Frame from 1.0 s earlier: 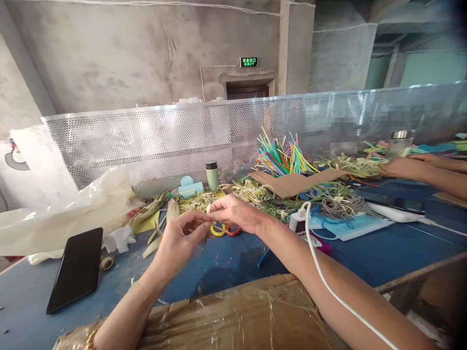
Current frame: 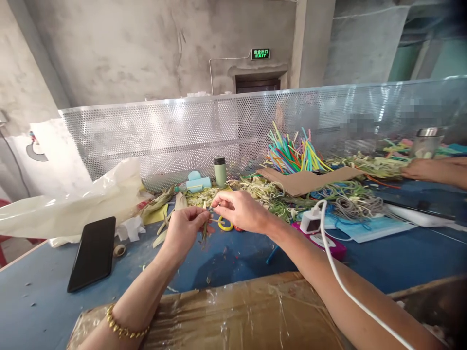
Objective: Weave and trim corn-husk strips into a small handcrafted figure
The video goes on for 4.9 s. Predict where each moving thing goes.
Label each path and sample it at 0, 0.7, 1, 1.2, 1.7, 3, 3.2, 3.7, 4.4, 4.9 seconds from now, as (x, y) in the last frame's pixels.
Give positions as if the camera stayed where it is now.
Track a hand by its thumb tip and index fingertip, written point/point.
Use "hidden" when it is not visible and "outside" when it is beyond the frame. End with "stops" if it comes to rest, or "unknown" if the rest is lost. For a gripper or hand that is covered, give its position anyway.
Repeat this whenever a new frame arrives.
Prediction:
left hand: (213, 213)/(212, 219) (215, 215)/(216, 219) (214, 213)/(211, 219) (208, 212)/(206, 218) (210, 226)/(215, 232) (210, 214)/(211, 221) (210, 214)/(211, 219) (209, 219)/(212, 218) (207, 220)/(209, 219) (207, 215)/(210, 215)
right hand: (216, 210)/(215, 209) (216, 213)/(215, 214) (216, 213)/(215, 213) (222, 209)/(221, 212) (206, 221)/(210, 227) (216, 213)/(214, 217) (216, 214)/(214, 218) (214, 212)/(207, 214) (215, 217)/(213, 220) (215, 212)/(206, 210)

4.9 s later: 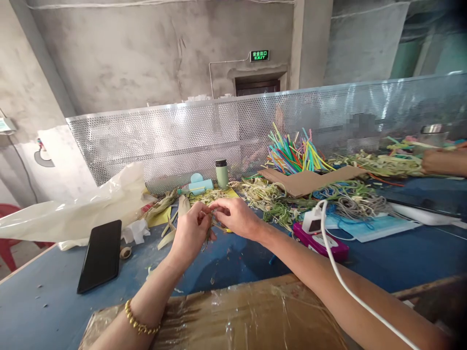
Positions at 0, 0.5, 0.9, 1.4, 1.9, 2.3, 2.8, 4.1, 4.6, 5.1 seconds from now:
left hand: (209, 216)/(212, 216) (209, 216)/(211, 218) (204, 211)/(201, 213) (199, 211)/(198, 215) (202, 214)/(204, 217) (208, 216)/(211, 221) (208, 212)/(213, 214) (207, 215)/(208, 216) (208, 219)/(211, 220) (212, 217)/(212, 222)
right hand: (217, 214)/(208, 212) (217, 215)/(212, 216) (223, 215)/(218, 216) (223, 213)/(214, 210) (215, 206)/(218, 208) (217, 208)/(220, 210) (217, 207)/(220, 209) (212, 214)/(220, 219) (209, 215)/(222, 219) (214, 206)/(219, 215)

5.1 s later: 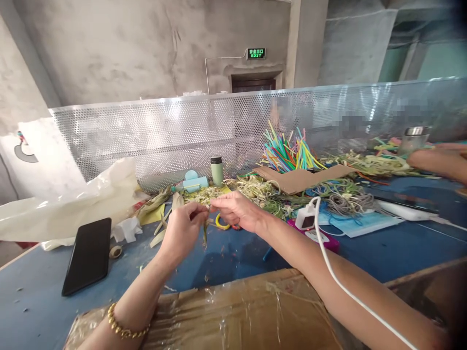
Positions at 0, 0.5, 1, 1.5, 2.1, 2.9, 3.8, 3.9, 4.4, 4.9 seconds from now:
small woven corn-husk figure: (206, 225) (207, 225) (209, 224) (209, 221) (206, 214) (208, 217) (208, 212) stops
left hand: (207, 213)/(208, 219) (206, 210)/(206, 212) (206, 212)/(207, 214) (207, 209)/(206, 211) (206, 210)/(201, 202) (207, 210)/(207, 215) (206, 213)/(207, 215) (205, 211)/(207, 215) (195, 213)/(199, 218) (196, 213)/(198, 217)
right hand: (209, 203)/(215, 212) (211, 202)/(219, 210) (218, 212)/(221, 214) (206, 212)/(207, 213) (209, 209)/(211, 212) (208, 206)/(209, 211) (208, 204)/(211, 209) (207, 204)/(211, 209) (209, 203)/(213, 206) (217, 200)/(218, 205)

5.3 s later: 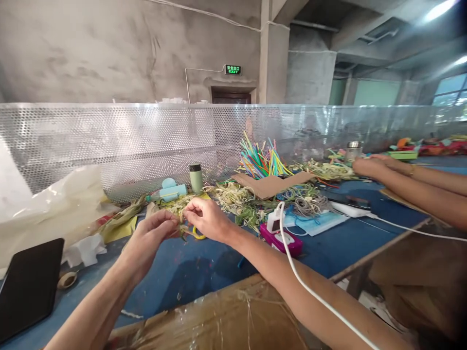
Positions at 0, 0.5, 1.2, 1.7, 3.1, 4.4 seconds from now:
small woven corn-husk figure: (181, 227) (179, 229) (182, 224) (180, 227) (177, 216) (181, 226)
left hand: (180, 221)/(178, 225) (179, 223)/(178, 226) (179, 227)/(178, 228) (186, 222)/(188, 222) (177, 216)/(177, 219) (179, 226)/(182, 228)

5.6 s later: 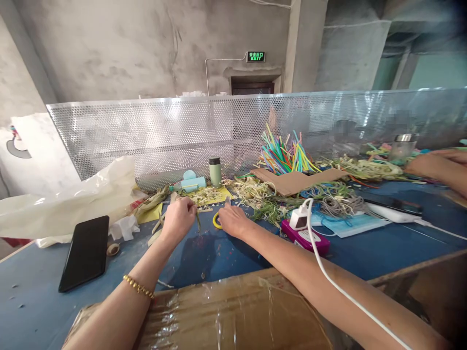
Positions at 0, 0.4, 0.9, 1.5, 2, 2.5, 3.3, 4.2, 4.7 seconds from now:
small woven corn-husk figure: (196, 215) (190, 206) (194, 220) (199, 229) (201, 222) (201, 223) (209, 213) (199, 205) (200, 203)
scissors with yellow and red handles: (222, 217) (229, 217) (231, 227) (233, 232) (231, 227) (232, 229) (237, 226) (236, 223) (236, 221)
left hand: (193, 207)/(194, 212) (186, 197)/(191, 199) (195, 212)/(194, 218) (199, 219)/(197, 224) (203, 213)/(201, 214) (204, 213)/(198, 212) (216, 221)/(214, 213) (204, 204)/(201, 205) (203, 204)/(199, 206)
right hand: (222, 221)/(223, 220) (237, 222)/(233, 215) (237, 232)/(238, 226) (236, 240)/(236, 227) (235, 236)/(234, 223) (235, 238)/(235, 226) (238, 233)/(239, 223) (234, 235)/(237, 224) (232, 235)/(233, 222)

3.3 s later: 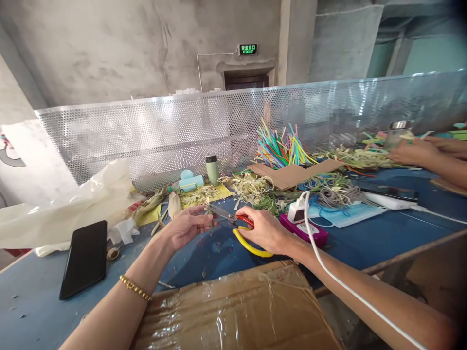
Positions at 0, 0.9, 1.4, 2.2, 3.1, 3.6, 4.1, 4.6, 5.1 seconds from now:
small woven corn-husk figure: (207, 211) (196, 204) (197, 202) (195, 212) (202, 211) (200, 211) (198, 209) (195, 214) (195, 216)
left hand: (214, 219)/(212, 211) (202, 202)/(198, 204) (201, 202)/(197, 205) (200, 207)/(199, 210) (204, 209)/(201, 214) (205, 205)/(203, 217) (207, 205)/(204, 203) stops

